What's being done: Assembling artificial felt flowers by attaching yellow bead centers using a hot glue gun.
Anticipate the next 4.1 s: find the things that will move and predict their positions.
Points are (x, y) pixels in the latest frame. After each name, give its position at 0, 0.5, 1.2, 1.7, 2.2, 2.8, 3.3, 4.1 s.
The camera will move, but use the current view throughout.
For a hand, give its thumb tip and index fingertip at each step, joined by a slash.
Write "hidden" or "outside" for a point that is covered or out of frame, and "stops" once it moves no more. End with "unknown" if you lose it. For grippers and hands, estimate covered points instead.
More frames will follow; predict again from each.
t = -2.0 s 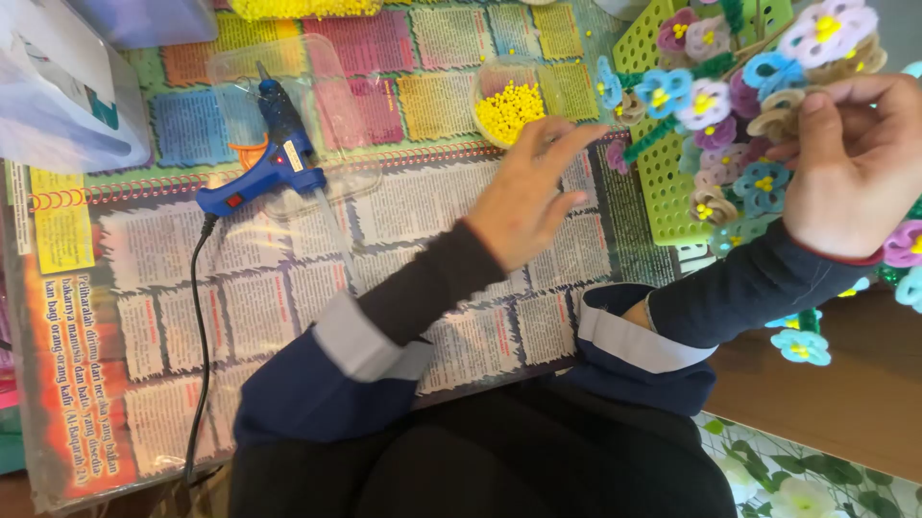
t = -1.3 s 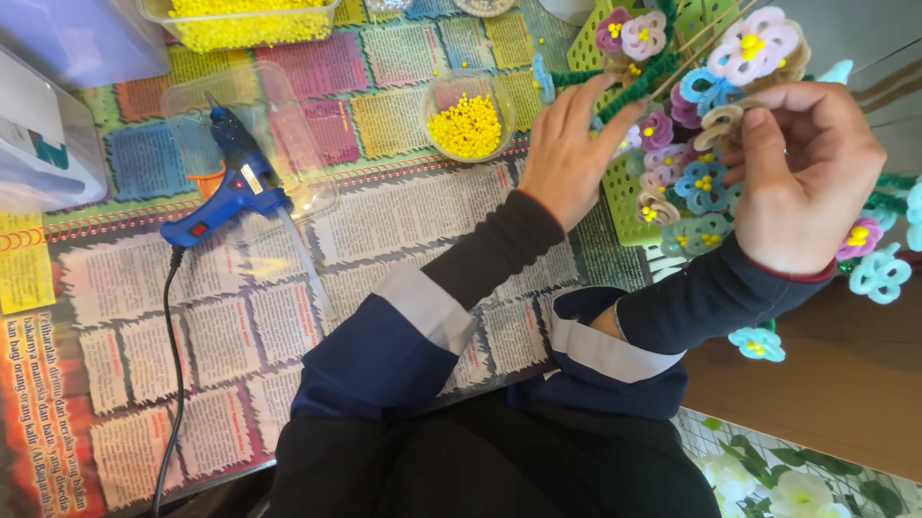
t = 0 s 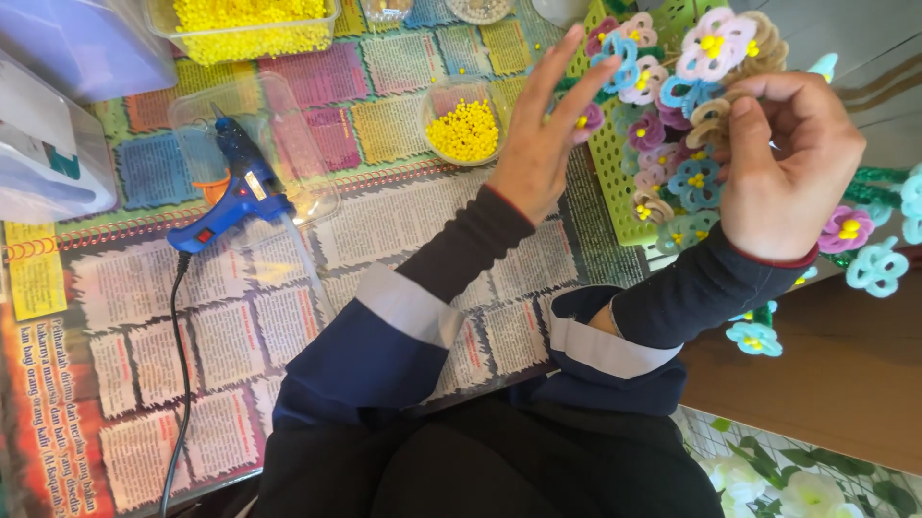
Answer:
tan pipe-cleaner flower with green stem: (710, 127) (682, 130) (787, 196) outside (671, 330) (622, 371) (571, 413) (507, 353)
blue pipe-cleaner flower with green stem: (689, 95) (689, 95) (757, 144) (717, 177) (650, 231) (585, 298) (565, 342) (348, 82)
purple pipe-cleaner flower with green stem: (671, 111) (689, 131) (717, 164) (911, 387) (611, 237) (571, 272) (550, 309) (359, 113)
left hand: (580, 124)/(594, 65) (607, 99)/(671, 78) (615, 88)/(678, 58) (612, 123)/(652, 60) (606, 218)/(581, 152) (559, 217)/(574, 193) (571, 218)/(565, 189) (325, 94)/(330, 60)
right hand: (743, 97)/(742, 94) (713, 113)/(697, 113) (792, 183)/(809, 177) (874, 327)/(868, 299) (713, 289)/(717, 232) (687, 382)/(715, 343) (592, 447)/(627, 409) (491, 349)/(495, 313)

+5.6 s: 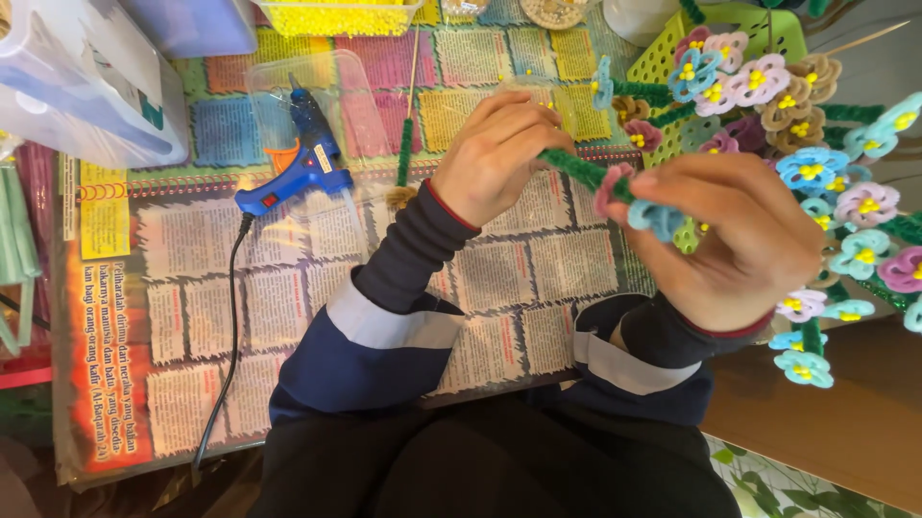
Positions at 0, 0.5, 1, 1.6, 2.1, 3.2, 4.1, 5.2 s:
tan pipe-cleaner flower with green stem: (401, 196) (401, 196) (401, 196) (401, 196) (404, 191) (496, 195) (473, 150) (504, 112)
blue pipe-cleaner flower with green stem: (657, 217) (797, 220) (914, 223) (775, 154) stops
purple pipe-cleaner flower with green stem: (615, 191) (534, 144) (541, 202) (651, 286) (921, 361) (742, 120) stops
blue hot glue gun: (313, 160) (313, 160) (313, 160) (313, 160) (313, 160) (313, 160) (312, 133) (381, 186)
left hand: (544, 156)/(563, 143) (513, 127)/(528, 113) (608, 163)/(622, 158) (656, 231)/(694, 196) (403, 185)/(424, 156) (468, 173)/(494, 157) (296, 156)/(292, 129) (399, 212)/(367, 205)

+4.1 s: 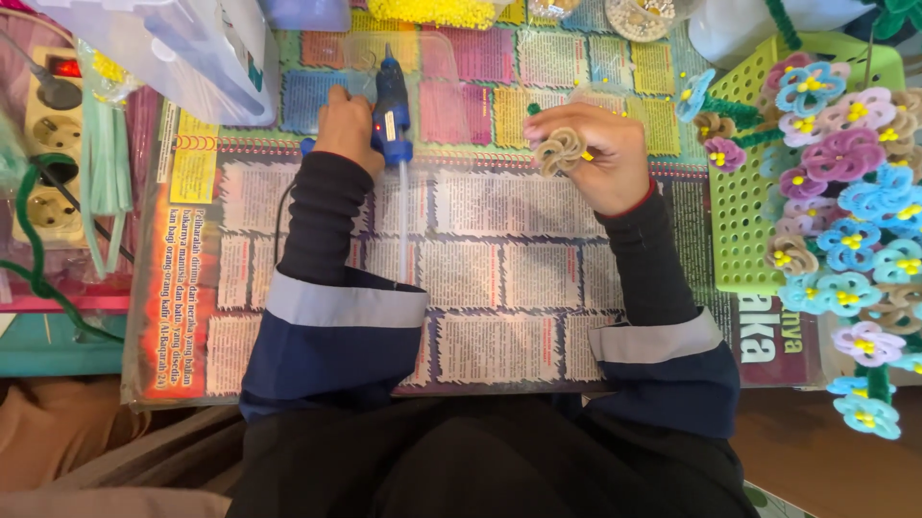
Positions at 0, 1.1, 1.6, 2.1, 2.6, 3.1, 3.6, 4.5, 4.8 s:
tan pipe-cleaner flower with green stem: (559, 151) (598, 117) (587, 126) (584, 128) (583, 129) (580, 133) (576, 133) stops
blue hot glue gun: (389, 118) (466, 175) (464, 170) (461, 173) (461, 173) (464, 179) stops
left hand: (368, 139)/(369, 113) (473, 202)/(443, 191) (471, 196)/(431, 192) (468, 200)/(421, 191) (465, 201)/(423, 190) (467, 208)/(424, 194) stops
right hand: (534, 155)/(535, 138) (586, 118)/(583, 102) (575, 124)/(573, 104) (573, 126)/(571, 108) (577, 124)/(569, 106) (572, 131)/(572, 116) (569, 131)/(573, 115) (553, 143)/(575, 125) (545, 148)/(573, 128)

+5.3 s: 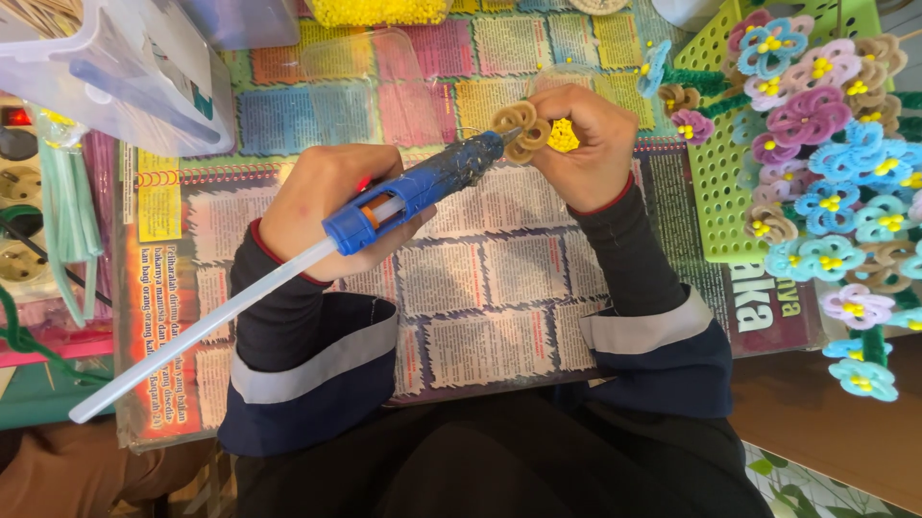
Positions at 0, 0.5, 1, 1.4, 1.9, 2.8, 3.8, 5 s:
tan pipe-cleaner flower with green stem: (520, 132) (524, 136) (524, 125) (536, 118) (519, 142) (489, 136) (495, 147) (469, 127)
blue hot glue gun: (413, 191) (419, 191) (263, 236) (346, 151) (367, 158) (338, 163) stops
left hand: (423, 217)/(381, 202) (425, 218)/(386, 203) (335, 223)/(300, 208) (364, 178)/(333, 154) (355, 187)/(351, 143) (462, 141)/(478, 112) (473, 145)/(482, 123) (447, 129)/(454, 102)
right hand: (506, 137)/(530, 120) (505, 137)/(525, 126) (512, 122)/(521, 108) (524, 114)/(518, 104) (500, 136)/(517, 123) (549, 98)/(527, 79) (567, 112)/(550, 96) (564, 97)/(559, 94)

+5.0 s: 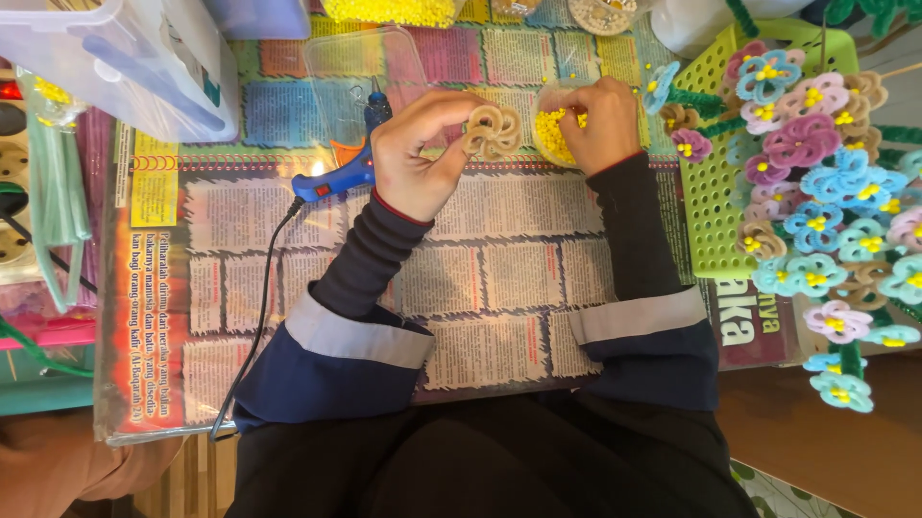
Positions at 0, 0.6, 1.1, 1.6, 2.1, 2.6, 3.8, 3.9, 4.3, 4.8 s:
tan pipe-cleaner flower with green stem: (491, 132) (507, 147) (509, 150) (479, 119) (479, 120) (482, 121) (492, 136) (494, 136) (508, 151) (521, 166)
small yellow bead: hidden (520, 161) (515, 157) (482, 126) (481, 129) (484, 130) (491, 146) (492, 146) (505, 160) (521, 176)
left hand: (468, 133)/(480, 107) (487, 149)/(493, 118) (487, 150)/(499, 127) (460, 121)/(466, 93) (454, 121)/(467, 89) (457, 123)/(470, 90) (463, 140)/(488, 108) (461, 142)/(489, 109) (483, 148)/(511, 124) (490, 165)/(525, 135)
right hand: (570, 111)/(566, 108) (522, 167)/(547, 152) (515, 163)/(541, 150) (493, 125)/(484, 107) (468, 122)/(468, 109) (587, 113)/(580, 105) (574, 110)/(566, 94) (578, 107)/(568, 95) (583, 99)/(588, 91) (545, 179)/(550, 168)

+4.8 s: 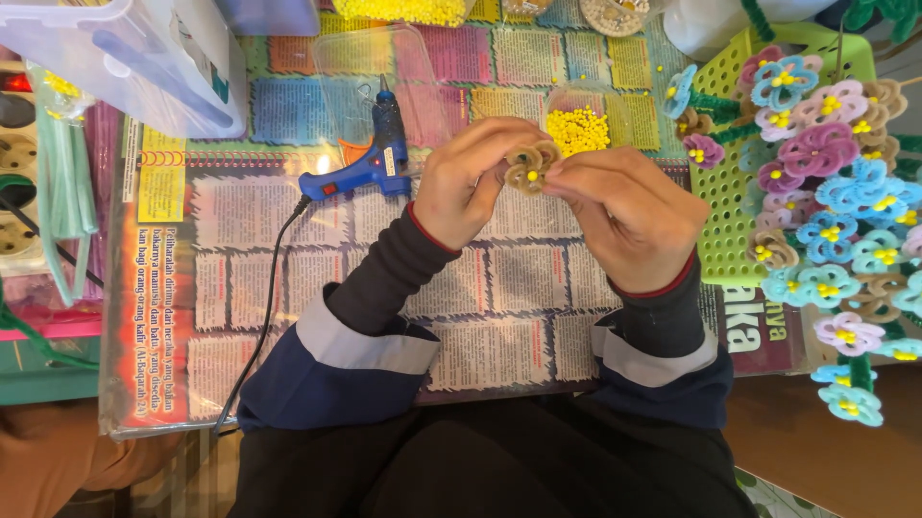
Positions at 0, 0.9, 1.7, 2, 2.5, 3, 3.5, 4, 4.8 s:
tan pipe-cleaner flower with green stem: (532, 165) (536, 167) (508, 144) (511, 147) (511, 148) (517, 159) (537, 182) (539, 178) (541, 170)
small yellow bead: (532, 176) (536, 177) (504, 151) (507, 154) (508, 156) (513, 166) (536, 188) (540, 182) (540, 177)
small yellow bead: hidden (544, 177) (515, 152) (519, 155) (520, 157) (523, 168) (544, 194) (545, 190) (550, 180)
small yellow bead: hidden hidden hidden hidden hidden (579, 91) (548, 183) (546, 162) (541, 156)
left hand: (500, 164)/(536, 135) (501, 166)/(540, 139) (473, 148)/(513, 123) (476, 147)/(513, 124) (478, 149)/(513, 127) (482, 158)/(524, 136) (507, 178)/(545, 154) (504, 178)/(546, 150) (505, 168)/(536, 136)
right hand: (556, 181)/(562, 169) (536, 186)/(556, 165) (609, 108)/(599, 101) (601, 112)/(596, 108) (602, 110)/(605, 109) (585, 102)/(593, 99) (563, 191)/(565, 172) (560, 193)/(565, 168) (609, 134)/(607, 123)

